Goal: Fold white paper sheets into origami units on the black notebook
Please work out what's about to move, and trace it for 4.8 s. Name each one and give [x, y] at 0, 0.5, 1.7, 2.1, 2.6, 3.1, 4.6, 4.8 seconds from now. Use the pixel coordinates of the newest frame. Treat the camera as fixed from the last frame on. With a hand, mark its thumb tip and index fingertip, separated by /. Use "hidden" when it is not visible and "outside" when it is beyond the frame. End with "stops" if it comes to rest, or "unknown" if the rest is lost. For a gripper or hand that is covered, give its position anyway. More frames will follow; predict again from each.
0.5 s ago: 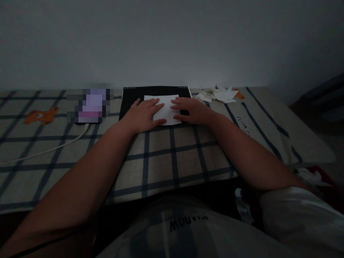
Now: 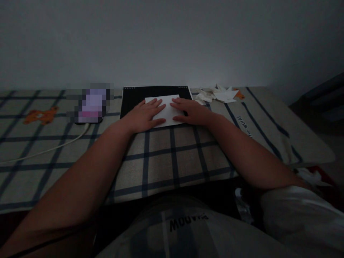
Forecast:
white paper sheet: [165, 111] [165, 112] [167, 113] [168, 114] [169, 118] [170, 118] [170, 109] [169, 108]
left hand: [163, 120]/[165, 105] [163, 118]/[165, 104] [162, 119]/[168, 116] [162, 118]/[165, 106] [165, 123]/[168, 107] [164, 119]/[168, 107] [161, 108]/[163, 107] [161, 106]/[163, 107]
right hand: [174, 120]/[168, 105] [174, 120]/[169, 106] [178, 115]/[171, 109] [177, 115]/[173, 110] [174, 124]/[167, 107] [174, 120]/[169, 106] [175, 107]/[175, 107] [175, 105]/[176, 106]

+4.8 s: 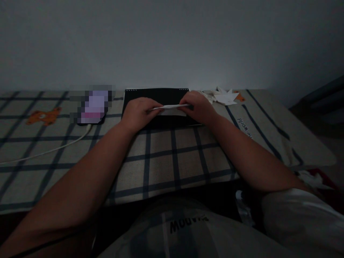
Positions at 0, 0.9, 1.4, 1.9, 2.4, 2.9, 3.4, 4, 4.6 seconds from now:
white paper sheet: [170, 110] [169, 96] [170, 103] [171, 106] [173, 111] [174, 115] [168, 104] [162, 97] [170, 105]
left hand: [162, 108]/[164, 108] [172, 105]/[171, 106] [172, 109]/[171, 107] [169, 106]/[170, 106] [172, 113]/[172, 112] [173, 117]/[173, 116] [165, 104]/[166, 104] [159, 98]/[159, 98] [168, 107]/[168, 106]
right hand: [176, 107]/[177, 108] [172, 100]/[178, 105] [171, 101]/[180, 106] [170, 100]/[182, 106] [174, 94]/[181, 102] [178, 92]/[184, 99] [173, 106]/[176, 107] [171, 113]/[175, 113] [172, 100]/[180, 108]

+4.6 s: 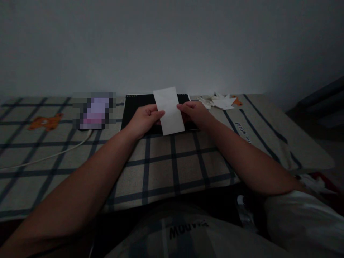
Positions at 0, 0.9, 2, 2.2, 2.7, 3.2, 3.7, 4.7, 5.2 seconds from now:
white paper sheet: [169, 110] [173, 119] [161, 101] [159, 98] [165, 89] [168, 119] [171, 120] stops
left hand: [167, 112]/[168, 111] [172, 120]/[173, 118] [158, 102]/[158, 102] [157, 101]/[156, 99] [147, 94]/[150, 92] [157, 106]/[157, 105] [170, 130]/[172, 122] [168, 129]/[170, 126] [167, 123]/[168, 126]
right hand: [172, 106]/[180, 113] [176, 98]/[184, 109] [171, 116]/[172, 115] [171, 114]/[173, 115] [182, 104]/[183, 104] [184, 114]/[180, 113] [177, 121]/[172, 116] [177, 126]/[174, 126] [178, 123]/[176, 126]

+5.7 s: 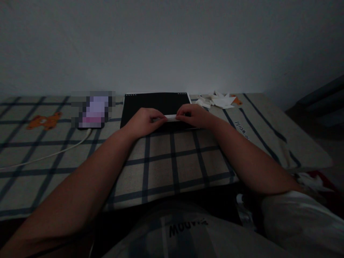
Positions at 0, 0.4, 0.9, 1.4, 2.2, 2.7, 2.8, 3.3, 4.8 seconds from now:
white paper sheet: [170, 118] [169, 118] [169, 119] [169, 122] [169, 125] [171, 123] [169, 125] [168, 128] [171, 128]
left hand: [167, 120]/[166, 122] [163, 118]/[164, 120] [165, 120]/[164, 114] [165, 124]/[167, 113] [168, 119]/[168, 118] [169, 119]/[169, 117] [170, 117]/[169, 118] [170, 120]/[166, 121] [168, 123]/[167, 123]
right hand: [176, 118]/[179, 121] [178, 120]/[180, 120] [175, 119]/[180, 120] [174, 119]/[177, 121] [172, 116]/[173, 115] [176, 106]/[177, 107] [174, 108]/[175, 109] stops

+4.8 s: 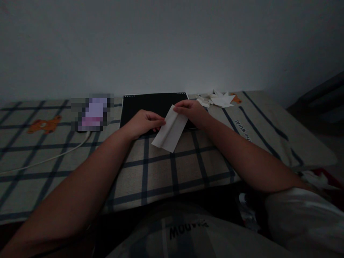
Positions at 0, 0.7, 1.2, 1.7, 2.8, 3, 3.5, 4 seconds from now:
white paper sheet: [170, 128] [170, 126] [170, 125] [171, 116] [173, 117] [170, 115] [168, 112] [168, 111]
left hand: [167, 124]/[166, 123] [166, 122]/[164, 123] [165, 121]/[164, 122] [164, 115]/[164, 116] [170, 114]/[168, 116] [169, 112]/[167, 115] [166, 112]/[165, 113] [166, 110]/[165, 110]
right hand: [171, 109]/[172, 110] [171, 110]/[175, 111] [171, 107]/[177, 111] [171, 101]/[175, 107] [170, 101]/[174, 107] [168, 105]/[172, 110] [167, 109]/[171, 112] [166, 110]/[170, 113]

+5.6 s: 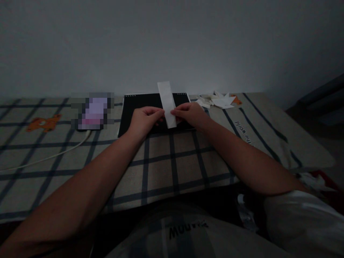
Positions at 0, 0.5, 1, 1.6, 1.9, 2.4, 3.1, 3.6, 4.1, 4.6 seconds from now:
white paper sheet: [167, 105] [164, 100] [160, 97] [157, 97] [160, 101] [164, 111] [169, 117] [169, 118] stops
left hand: [165, 111]/[164, 113] [165, 108]/[161, 111] [161, 106]/[160, 109] [161, 106]/[158, 109] [148, 96]/[139, 91] [154, 101]/[151, 101] [168, 129]/[172, 127] [165, 121]/[167, 118] [163, 123]/[168, 119] [166, 128]/[166, 124]
right hand: [168, 112]/[172, 115] [167, 114]/[172, 118] [167, 115]/[171, 116] [170, 111]/[173, 114] [175, 109]/[180, 109] [177, 102]/[177, 96] [180, 115]/[176, 107] [173, 119]/[173, 121] [175, 121]/[171, 119] [173, 130]/[171, 125]

